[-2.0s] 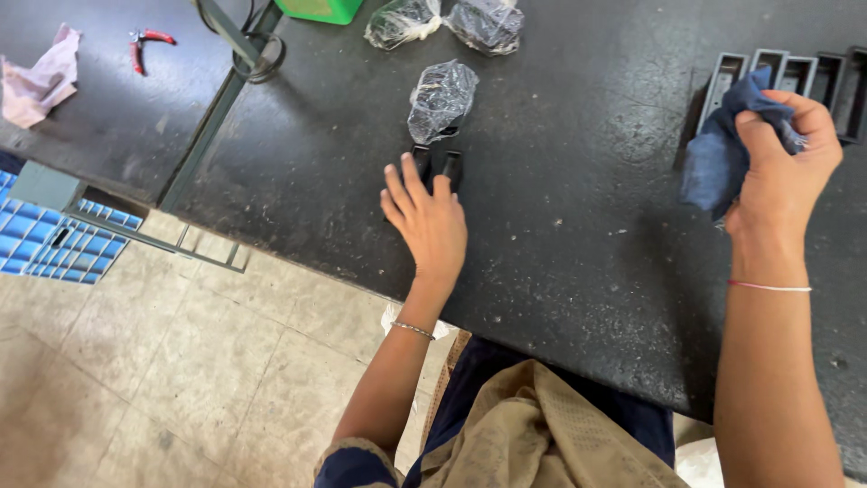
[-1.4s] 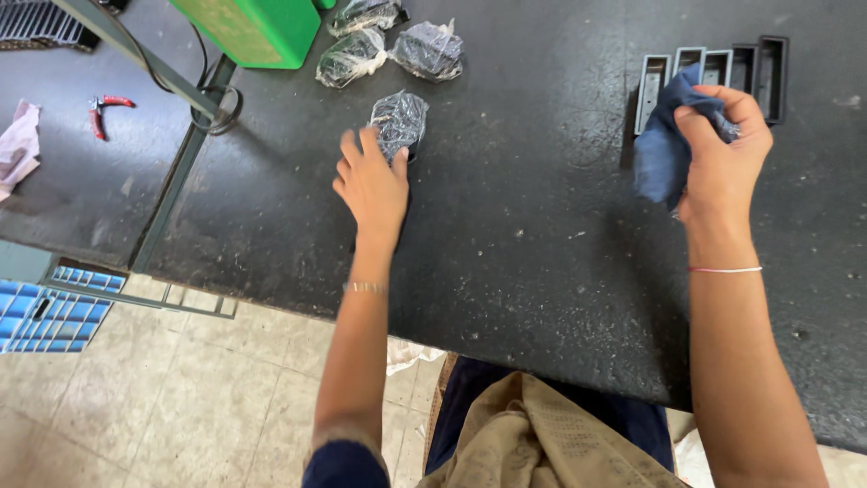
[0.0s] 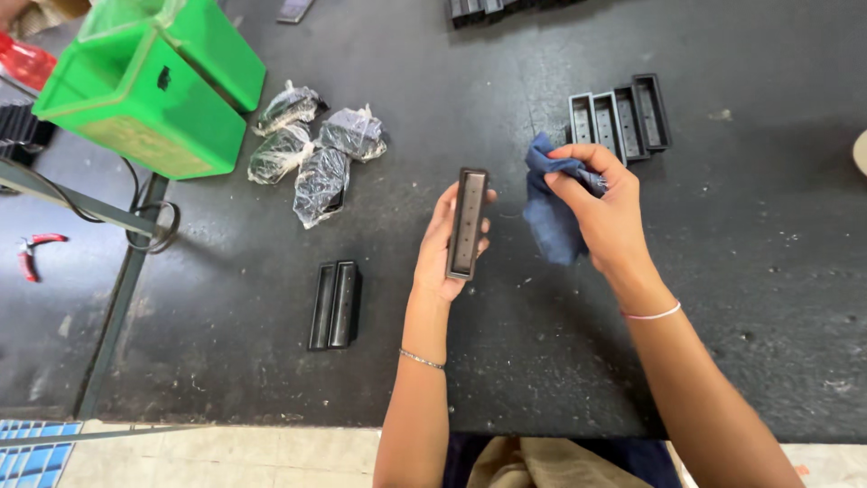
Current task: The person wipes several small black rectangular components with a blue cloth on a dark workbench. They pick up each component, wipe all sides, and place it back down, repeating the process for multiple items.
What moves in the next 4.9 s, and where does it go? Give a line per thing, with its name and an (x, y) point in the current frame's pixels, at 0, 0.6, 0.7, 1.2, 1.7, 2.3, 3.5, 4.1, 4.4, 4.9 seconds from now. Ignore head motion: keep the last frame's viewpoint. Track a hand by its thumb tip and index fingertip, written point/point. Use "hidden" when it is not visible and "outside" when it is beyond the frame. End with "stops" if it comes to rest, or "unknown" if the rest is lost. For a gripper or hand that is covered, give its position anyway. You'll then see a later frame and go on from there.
blue cloth: (553, 201) (452, 263) (452, 259) (452, 293) (500, 203) (486, 287) (542, 210) (539, 215) (560, 196) (686, 146)
black rectangular component: (467, 224) (462, 225) (467, 222) (456, 226) (478, 240) (427, 215) (434, 204) (293, 312) (304, 313) (302, 310)
left hand: (450, 200)/(467, 181) (450, 200)/(460, 181) (451, 203)/(461, 182) (436, 199)/(448, 177) (463, 201)/(483, 185) (396, 204)/(396, 184) (401, 201)/(387, 172) (292, 337)/(272, 340) (298, 363)/(277, 334) (559, 196)/(553, 165)
right hand: (550, 174)/(553, 158) (474, 276)/(450, 258) (479, 270)/(454, 251) (477, 304)/(444, 294) (523, 221)/(498, 192) (477, 277)/(463, 268) (537, 195)/(533, 177) (530, 190)/(534, 172) (554, 179)/(561, 158) (705, 121)/(727, 99)

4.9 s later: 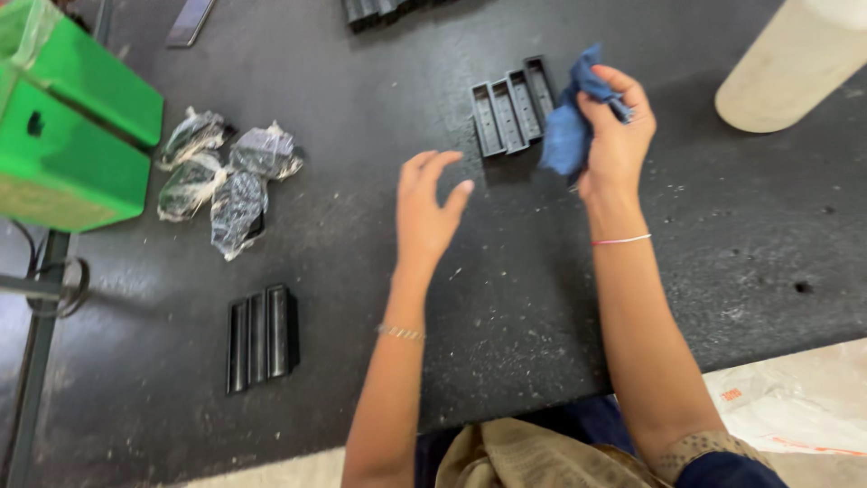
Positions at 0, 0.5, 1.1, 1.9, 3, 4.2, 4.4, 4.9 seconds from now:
blue cloth: (572, 119) (562, 123) (550, 130) (399, 209) (369, 285) (406, 283) (382, 298) (374, 309)
black rectangular component: (486, 121) (455, 159) (402, 211) (410, 260) (369, 246) (339, 250) (326, 256) (317, 263)
left hand: (467, 184)/(455, 156) (425, 195)/(426, 185) (387, 235)/(362, 192) (386, 208)/(402, 201) (330, 215)/(347, 203) (277, 232)/(305, 213) (264, 243)/(297, 218) (251, 254)/(282, 224)
right hand: (583, 94)/(597, 72) (572, 96)/(582, 76) (554, 103)/(564, 83) (426, 224)/(393, 204) (408, 281)/(363, 279) (415, 277)/(392, 260) (400, 296)/(370, 276) (385, 312)/(363, 294)

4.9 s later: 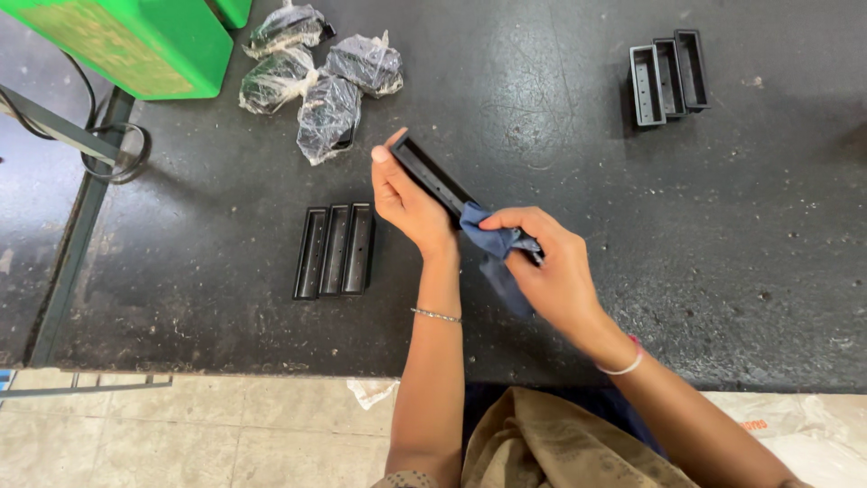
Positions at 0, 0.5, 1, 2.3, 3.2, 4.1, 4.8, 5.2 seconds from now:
blue cloth: (496, 244) (538, 198) (476, 177) (494, 290) (573, 190) (455, 149) (464, 163) (554, 189)
black rectangular component: (436, 183) (441, 179) (486, 196) (451, 190) (485, 180) (454, 171) stops
left hand: (380, 154)/(409, 134) (382, 148)/(416, 134) (463, 136)/(476, 132) (421, 134)/(462, 148) (432, 156)/(474, 152) (428, 141)/(438, 122) (423, 142)/(431, 119) (405, 151)/(426, 134)
right hand: (504, 250)/(491, 225) (529, 180)/(525, 161) (512, 179)/(474, 170) (535, 283)/(491, 285) (571, 174)/(573, 155) (469, 171)/(454, 133) (484, 199)/(456, 147) (568, 203)/(543, 167)

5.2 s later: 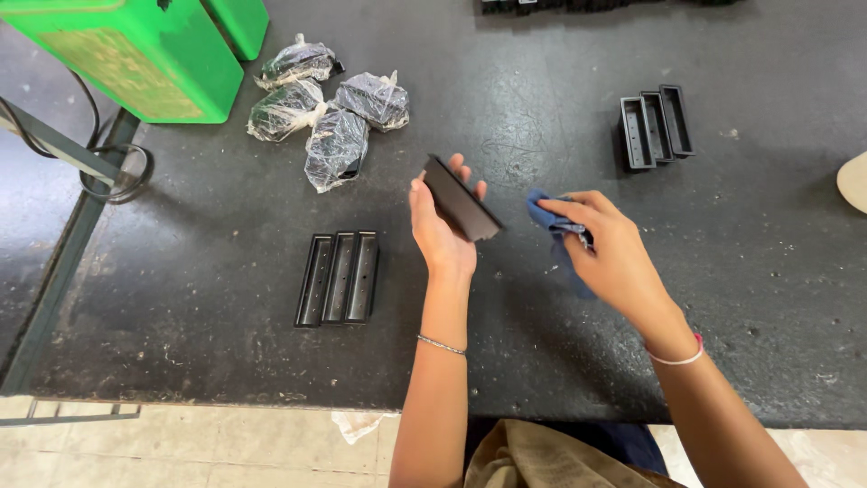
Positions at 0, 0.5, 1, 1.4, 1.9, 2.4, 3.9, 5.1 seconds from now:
blue cloth: (558, 225) (525, 182) (476, 200) (510, 196) (512, 263) (534, 200) (515, 249) (488, 255)
black rectangular component: (461, 199) (469, 209) (470, 216) (462, 210) (443, 204) (449, 202) (441, 214) (438, 218)
left hand: (414, 184)/(434, 169) (439, 167)/(480, 153) (438, 177)/(466, 157) (430, 170)/(457, 153) (407, 166)/(436, 146) (416, 167)/(439, 154) (388, 192)/(418, 181) (384, 206)/(398, 186)
right hand: (571, 239)/(547, 205) (535, 191)/(521, 154) (505, 216)/(469, 187) (548, 211)/(506, 188) (547, 267)/(501, 260) (556, 213)/(524, 190) (512, 248)/(514, 219) (496, 268)/(491, 240)

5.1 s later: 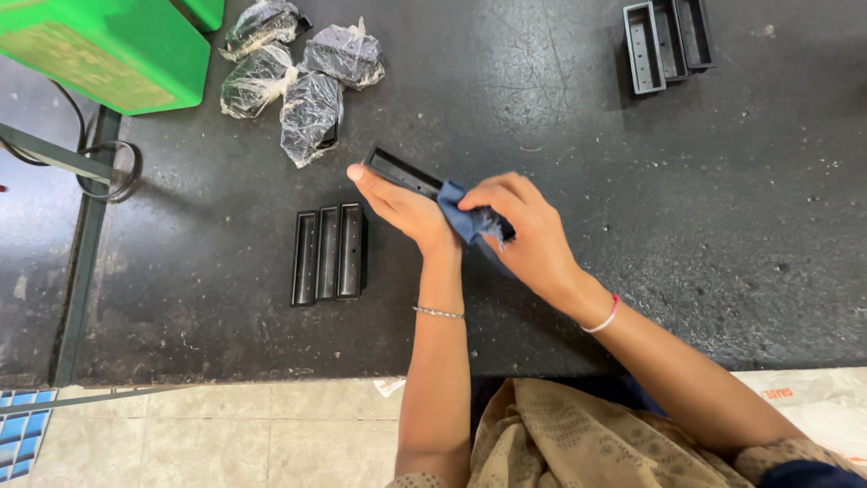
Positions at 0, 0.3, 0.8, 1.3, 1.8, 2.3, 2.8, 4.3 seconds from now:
blue cloth: (469, 217) (471, 215) (529, 183) (477, 213) (472, 222) (471, 224) (522, 193) (499, 272)
black rectangular component: (417, 182) (419, 179) (427, 182) (427, 177) (425, 179) (423, 180) (446, 178) (480, 176)
left hand: (354, 176)/(372, 151) (356, 174)/(382, 151) (361, 167)/(409, 161) (367, 168)/(395, 148) (364, 173)/(383, 147) (363, 173)/(394, 153) (392, 143)/(429, 143) (439, 131)/(468, 134)
right hand: (480, 229)/(468, 202) (479, 226)/(471, 198) (527, 183)/(533, 156) (485, 222)/(477, 197) (484, 232)/(473, 205) (482, 236)/(470, 210) (528, 201)/(524, 168) (536, 260)/(498, 269)

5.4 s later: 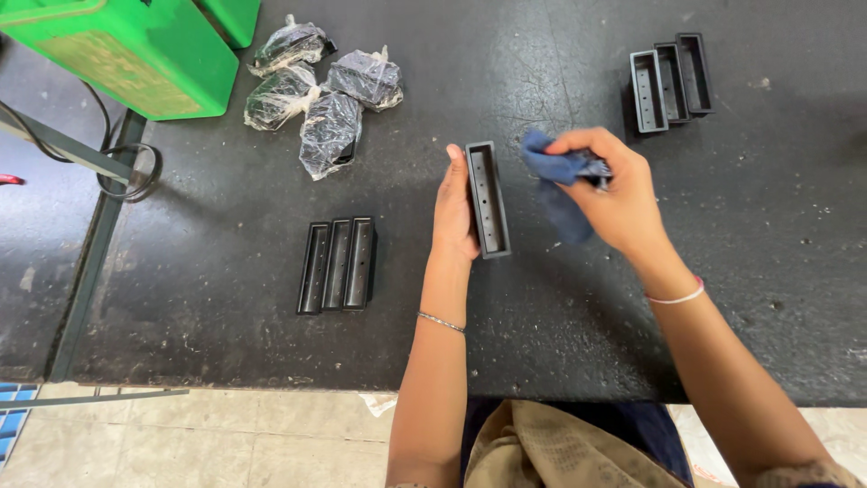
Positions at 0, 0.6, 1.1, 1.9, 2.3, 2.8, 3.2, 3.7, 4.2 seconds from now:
blue cloth: (558, 176) (482, 270) (583, 216) (604, 189) (605, 189) (614, 185) (630, 175) (642, 167) (658, 153)
black rectangular component: (488, 199) (486, 197) (465, 199) (468, 197) (472, 199) (478, 183) (447, 159) (456, 157) (471, 34)
left hand: (451, 148)/(486, 156) (454, 150)/(481, 168) (434, 150)/(478, 149) (432, 152)/(475, 151) (433, 150)/(469, 173) (434, 155)/(445, 135) (456, 172)/(431, 167) (480, 185)/(458, 181) (494, 45)/(477, 46)
right hand: (554, 174)/(556, 151) (509, 259)/(477, 261) (609, 216)/(571, 200) (612, 181)/(602, 165) (609, 181)/(602, 165) (622, 177)/(613, 158) (645, 174)/(634, 148) (656, 172)/(643, 143) (675, 168)/(662, 130)

